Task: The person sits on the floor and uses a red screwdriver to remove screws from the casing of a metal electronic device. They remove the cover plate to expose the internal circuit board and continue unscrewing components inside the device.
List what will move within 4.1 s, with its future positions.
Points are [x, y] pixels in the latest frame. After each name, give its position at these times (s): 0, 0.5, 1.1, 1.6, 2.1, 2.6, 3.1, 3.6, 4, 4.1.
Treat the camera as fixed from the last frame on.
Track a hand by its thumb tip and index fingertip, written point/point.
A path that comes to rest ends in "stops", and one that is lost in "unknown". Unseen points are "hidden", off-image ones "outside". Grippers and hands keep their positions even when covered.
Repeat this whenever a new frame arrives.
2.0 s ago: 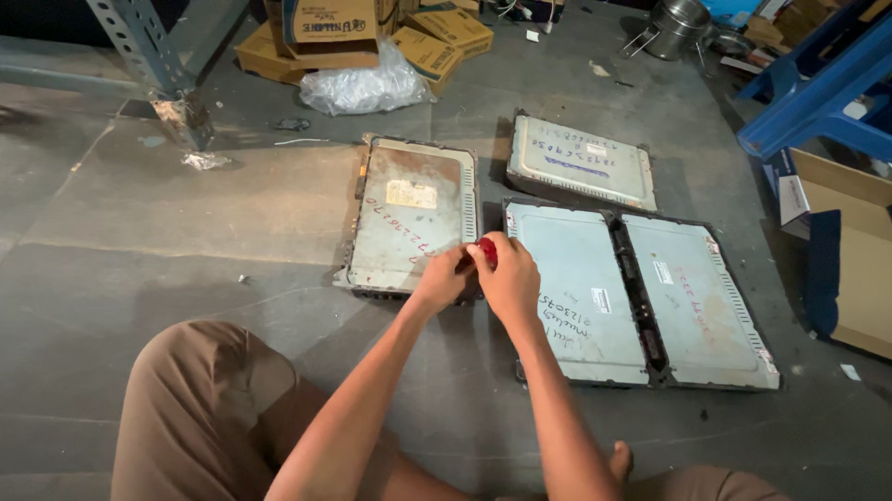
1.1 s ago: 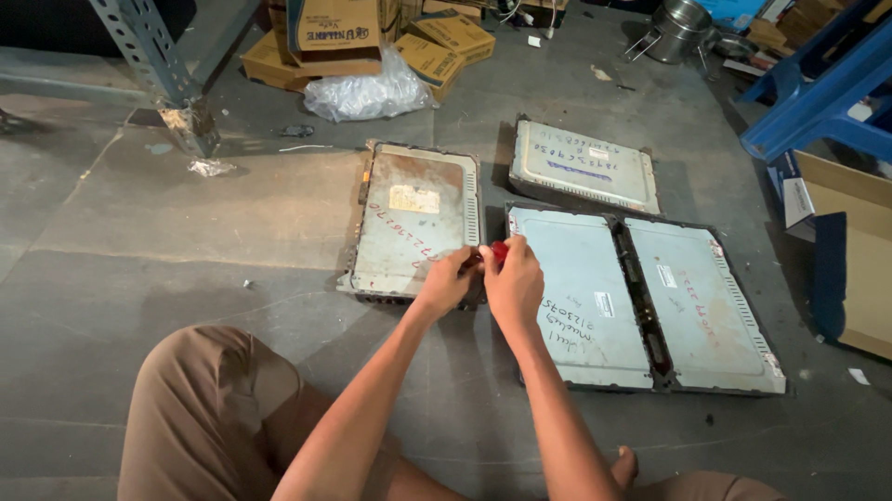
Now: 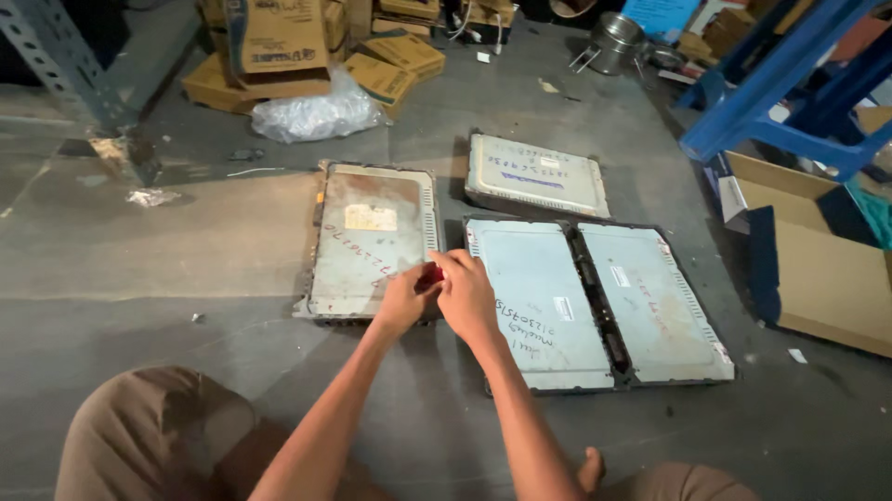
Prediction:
red stubby screwdriver: [433, 276] [438, 277] [446, 268] [450, 268] [446, 268] [446, 267] [440, 255] [445, 255] [466, 267] [463, 270]
right hand: [445, 279]/[432, 252] [449, 282]/[434, 255] [443, 273]/[451, 253] [444, 264]/[464, 253] [432, 268]/[455, 257] [440, 279]/[452, 269] [440, 269]/[435, 243] [441, 271]/[438, 253] [461, 276]/[466, 249] [458, 280]/[461, 249]

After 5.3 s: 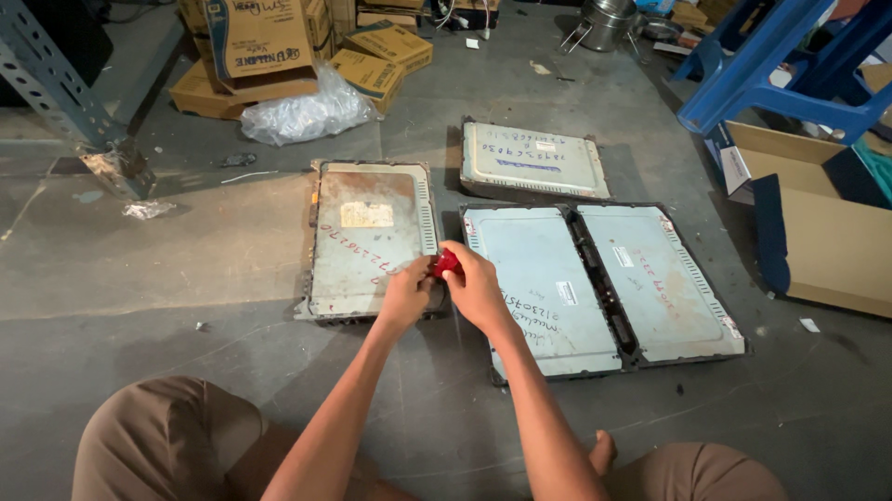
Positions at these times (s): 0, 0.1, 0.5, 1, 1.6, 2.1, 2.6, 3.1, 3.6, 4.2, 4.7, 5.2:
right hand: [446, 271]/[444, 242] [447, 269]/[445, 241] [450, 272]/[449, 245] [448, 270]/[452, 243] [438, 261]/[440, 246] [446, 262]/[446, 243] [437, 274]/[438, 246] [429, 271]/[430, 257] [431, 267]/[427, 257] [432, 266]/[431, 254] [434, 266]/[440, 255] [439, 267]/[441, 262]

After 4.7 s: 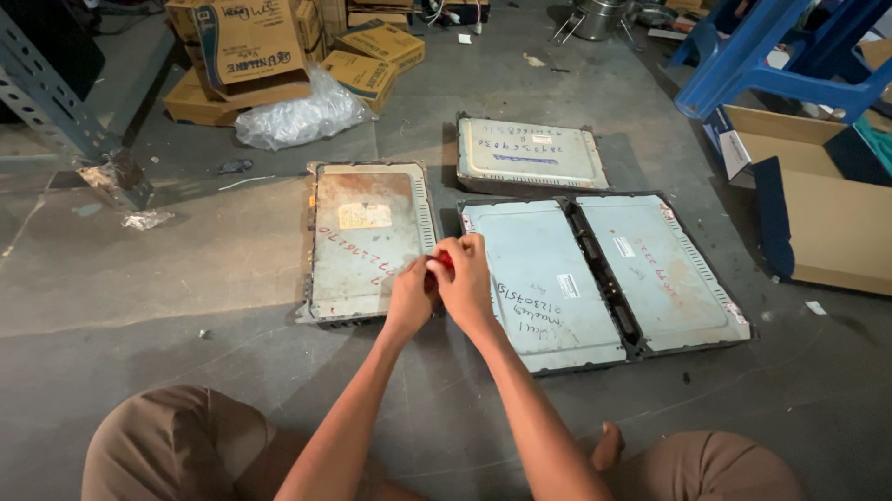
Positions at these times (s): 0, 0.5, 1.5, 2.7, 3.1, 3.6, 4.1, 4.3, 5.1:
red stubby screwdriver: [442, 260] [441, 260] [438, 261] [434, 265] [443, 264] [476, 259] [471, 261] [470, 265] [463, 273]
left hand: [439, 284]/[436, 263] [435, 280]/[433, 263] [438, 278]/[435, 263] [241, 305]/[244, 298] [298, 288]/[307, 284] [304, 296]/[309, 288] [300, 291]/[310, 293] [295, 283]/[310, 292] [295, 275]/[312, 290]
right hand: [434, 264]/[439, 252] [438, 265]/[440, 260] [432, 267]/[433, 246] [426, 273]/[426, 250] [440, 272]/[441, 249] [464, 258]/[477, 246] [460, 262]/[471, 250] [459, 266]/[470, 253] [453, 271]/[465, 259]

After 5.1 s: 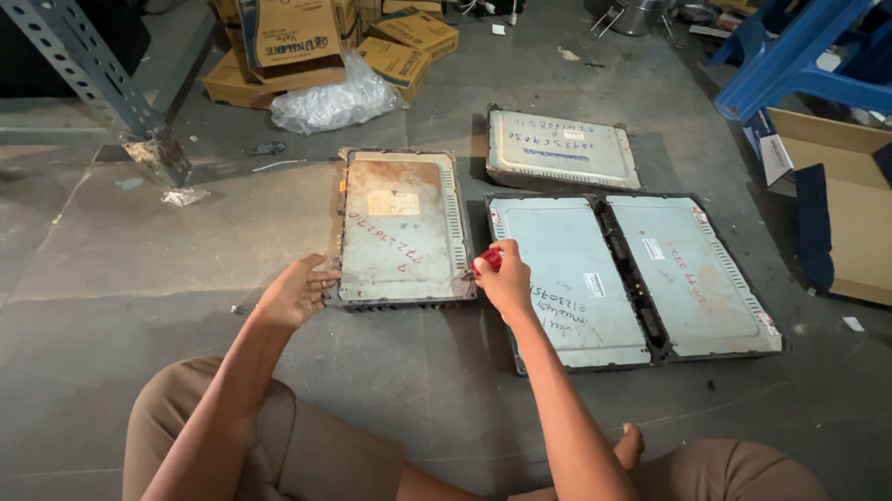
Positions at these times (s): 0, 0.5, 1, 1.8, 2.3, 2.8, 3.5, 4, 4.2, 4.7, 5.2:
red stubby screwdriver: [488, 263] [489, 262] [488, 262] [489, 261] [491, 260] [491, 261] [491, 260] [489, 263] [477, 258] [504, 256] [482, 265]
left hand: [322, 256]/[337, 272] [325, 257]/[341, 273] [326, 260]/[334, 264] [334, 262]/[337, 263] [333, 276]/[326, 290] [326, 265]/[336, 278] [340, 286]/[328, 288] [324, 282]/[330, 282] [333, 288]/[334, 289] [331, 276]/[331, 275] [345, 278]/[332, 278]
right hand: [478, 261]/[490, 249] [480, 261]/[493, 249] [483, 259]/[494, 251] [484, 258]/[494, 253] [487, 256]/[498, 252] [487, 256]/[500, 251] [486, 255]/[499, 251] [486, 258]/[498, 255] [469, 254]/[482, 248] [506, 243]/[515, 245] [472, 264]/[485, 260]

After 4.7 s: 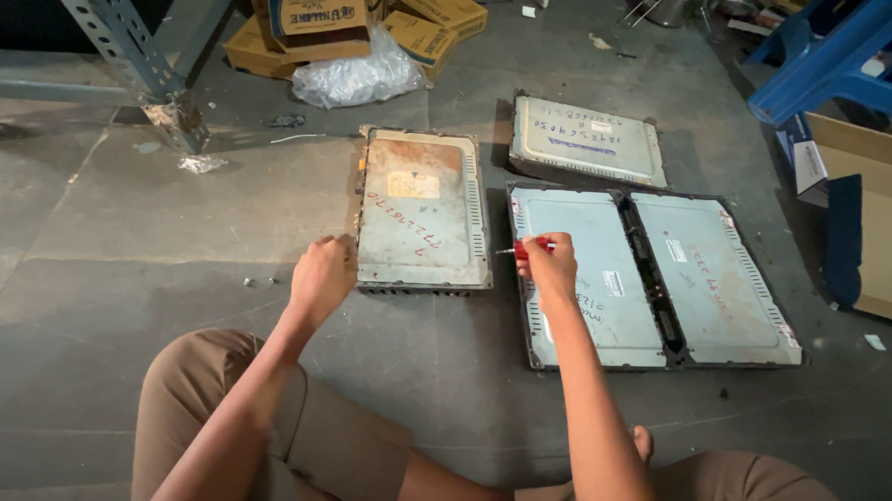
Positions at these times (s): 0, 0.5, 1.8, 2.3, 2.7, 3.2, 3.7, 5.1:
red stubby screwdriver: [527, 249] [505, 257] [473, 371] stops
rust-stained metal cover plate: [418, 206] [418, 206] [418, 206] [418, 206] [418, 206] [418, 206] [419, 208] [445, 198]
amplifier chassis with circuit board: [418, 213] [418, 213] [418, 213] [418, 213] [418, 213] [418, 213] [419, 215] [446, 205]
left hand: [349, 255]/[348, 255] [362, 259]/[349, 258] [345, 262]/[355, 261] [357, 258]/[358, 270] [353, 263]/[353, 273] [354, 263]/[353, 269] [355, 252]/[351, 261] [393, 277]/[391, 274]
right hand: [529, 236]/[537, 239] [493, 255]/[506, 252] [457, 321]/[461, 309] [480, 274]/[494, 271] [483, 278]/[493, 269] [483, 280]/[496, 269] [476, 280]/[503, 267] [528, 240]/[538, 256]

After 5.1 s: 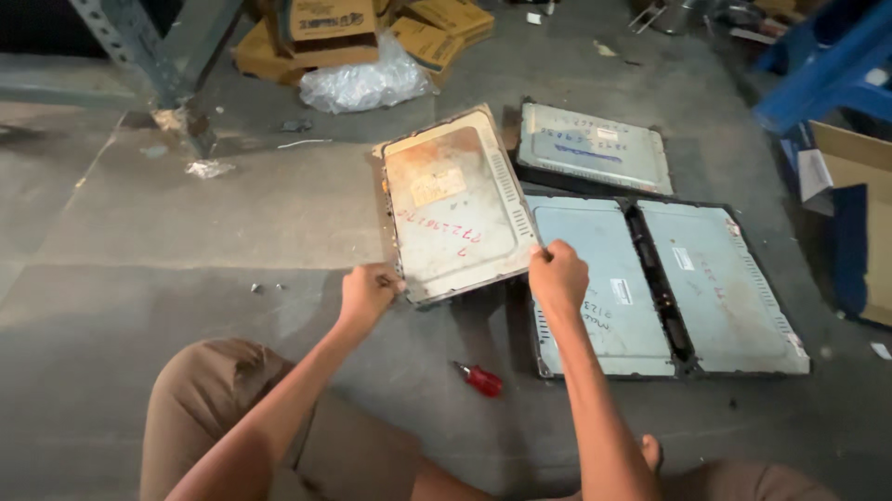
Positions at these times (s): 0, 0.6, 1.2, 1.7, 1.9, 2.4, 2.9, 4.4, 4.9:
rust-stained metal cover plate: [453, 206] [435, 201] [393, 202] [364, 207] [353, 201] [324, 192] [298, 192] [293, 187] [296, 194]
amplifier chassis with circuit board: [454, 213] [455, 198] [421, 188] [438, 203] [447, 214] [443, 224] [444, 234] [437, 237] [437, 237]
left hand: [399, 283]/[397, 281] [426, 303]/[412, 256] [355, 194]/[344, 182] [359, 214]/[338, 154] [333, 204]/[338, 140] [276, 198]/[285, 142] [231, 204]/[244, 178] [227, 209]/[230, 219] [262, 218]/[268, 226]
right hand: [535, 249]/[545, 265] [486, 238]/[502, 238] [418, 255]/[427, 241] [488, 242]/[503, 239] [507, 259]/[525, 258] [501, 297]/[510, 310] [514, 318]/[516, 327] [444, 325]/[451, 315] [437, 317]/[440, 319]

